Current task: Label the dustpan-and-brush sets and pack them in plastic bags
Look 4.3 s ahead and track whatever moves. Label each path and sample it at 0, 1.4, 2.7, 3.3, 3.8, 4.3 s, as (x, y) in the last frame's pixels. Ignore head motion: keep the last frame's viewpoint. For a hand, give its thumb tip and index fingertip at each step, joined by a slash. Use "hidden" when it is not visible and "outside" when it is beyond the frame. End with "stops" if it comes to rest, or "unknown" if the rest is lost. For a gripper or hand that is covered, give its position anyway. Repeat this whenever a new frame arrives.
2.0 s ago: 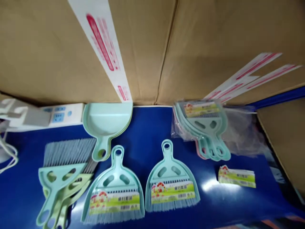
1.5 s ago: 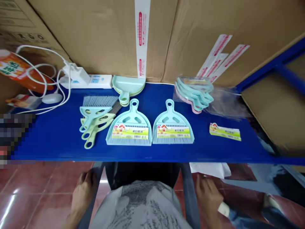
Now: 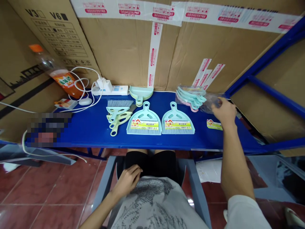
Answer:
clear plastic bag: (217, 104) (224, 74) (163, 70) (163, 72) (167, 67) (159, 75)
left hand: (138, 172)/(143, 174) (134, 125)/(138, 119) (151, 69)/(142, 66) (148, 59)/(142, 68) (149, 73)/(144, 69) (149, 60)/(143, 59)
right hand: (210, 105)/(216, 97) (216, 97)/(207, 92) unknown

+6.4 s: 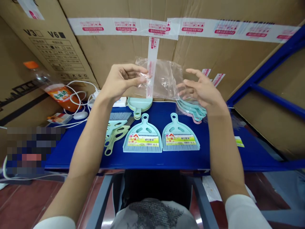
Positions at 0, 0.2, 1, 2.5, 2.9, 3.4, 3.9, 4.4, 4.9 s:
yellow-green label card: (181, 139) (181, 139) (194, 141) (186, 132) (182, 124) (179, 124) (177, 113) stops
light blue dustpan-and-brush set: (180, 134) (180, 134) (189, 138) (180, 126) (177, 119) (173, 120) (171, 110) stops
clear plastic bag: (161, 79) (158, 80) (156, 118) (167, 110) (166, 108) (167, 109) (169, 105) stops
left hand: (149, 81)/(147, 73) (145, 84)/(144, 70) (146, 108)/(153, 104) (160, 103)/(167, 89) (156, 103)/(157, 89) (158, 109)/(161, 98) (153, 96)/(153, 95) (154, 97)/(155, 94) (159, 102)/(160, 100)
right hand: (183, 83)/(186, 72) (198, 121)/(197, 118) (208, 133)/(211, 138) (201, 118)/(203, 124) (198, 111)/(200, 118) (192, 110)/(195, 116) (195, 106)/(193, 107) (189, 113)/(190, 107) (187, 113)/(189, 108)

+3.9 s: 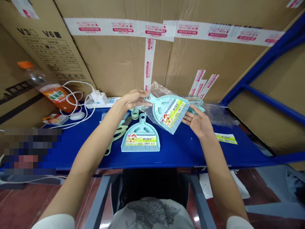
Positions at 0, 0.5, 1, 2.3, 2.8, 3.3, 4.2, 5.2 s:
yellow-green label card: (173, 113) (175, 110) (174, 111) (171, 110) (167, 108) (170, 92) (161, 105) (162, 104)
light blue dustpan-and-brush set: (168, 110) (169, 108) (169, 109) (166, 108) (162, 105) (163, 92) (160, 110) (162, 108)
clear plastic bag: (165, 105) (166, 105) (166, 106) (166, 108) (166, 110) (168, 94) (161, 108) (162, 107)
left hand: (150, 96)/(150, 95) (151, 97)/(152, 94) (156, 102)/(156, 100) (147, 94)/(147, 95) (142, 92)/(143, 93) (140, 88)/(142, 86) (148, 115)/(152, 107) (161, 123)/(161, 119)
right hand: (190, 106)/(189, 106) (184, 112)/(185, 107) (183, 112)/(184, 107) (181, 117)/(181, 114) (187, 119)/(186, 116) (171, 114)/(170, 111) (168, 107)/(166, 107) (193, 99)/(185, 105)

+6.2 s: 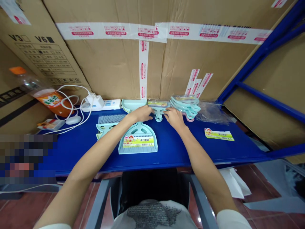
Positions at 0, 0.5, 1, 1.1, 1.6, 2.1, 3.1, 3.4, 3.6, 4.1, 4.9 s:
left hand: (151, 118)/(154, 115) (158, 109)/(157, 108) unknown
right hand: (166, 115)/(162, 114) (160, 123)/(160, 121) (163, 127)/(162, 126) (163, 128)/(162, 127) (166, 120)/(166, 122) (168, 121)/(168, 124) (166, 124)/(166, 127) (159, 122)/(160, 123) (159, 120)/(160, 117) (161, 125)/(160, 125) (169, 115)/(168, 112)

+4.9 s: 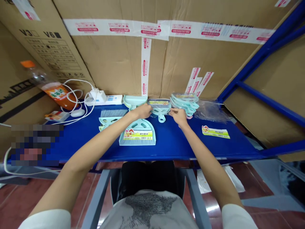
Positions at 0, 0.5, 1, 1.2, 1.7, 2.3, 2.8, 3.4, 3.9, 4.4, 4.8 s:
light blue dustpan-and-brush set: (138, 130) (138, 130) (138, 130) (138, 130) (138, 130) (138, 130) (138, 130) (138, 130) (138, 130) (138, 130) (146, 131)
clear plastic bag: hidden hidden hidden hidden (208, 111) (218, 109) (135, 123) (137, 146) (141, 149) (121, 133) (114, 132)
left hand: (150, 114)/(152, 115) (151, 111)/(153, 112) (163, 106)/(162, 104) (165, 107)/(162, 102) (161, 109)/(162, 97) (105, 137)/(111, 136) (105, 142)/(108, 137) (124, 140)/(122, 133) (126, 146)/(125, 144) (104, 138)/(105, 140) (98, 138)/(98, 139)
right hand: (168, 112)/(168, 109) (169, 110)/(165, 107) (160, 119)/(160, 117) (162, 121)/(161, 117) (209, 109)/(207, 107) (235, 106)/(235, 102) (159, 133)/(157, 140) (154, 134)/(159, 137) (158, 128)/(165, 131) (155, 132)/(156, 130) (165, 133)/(164, 137)

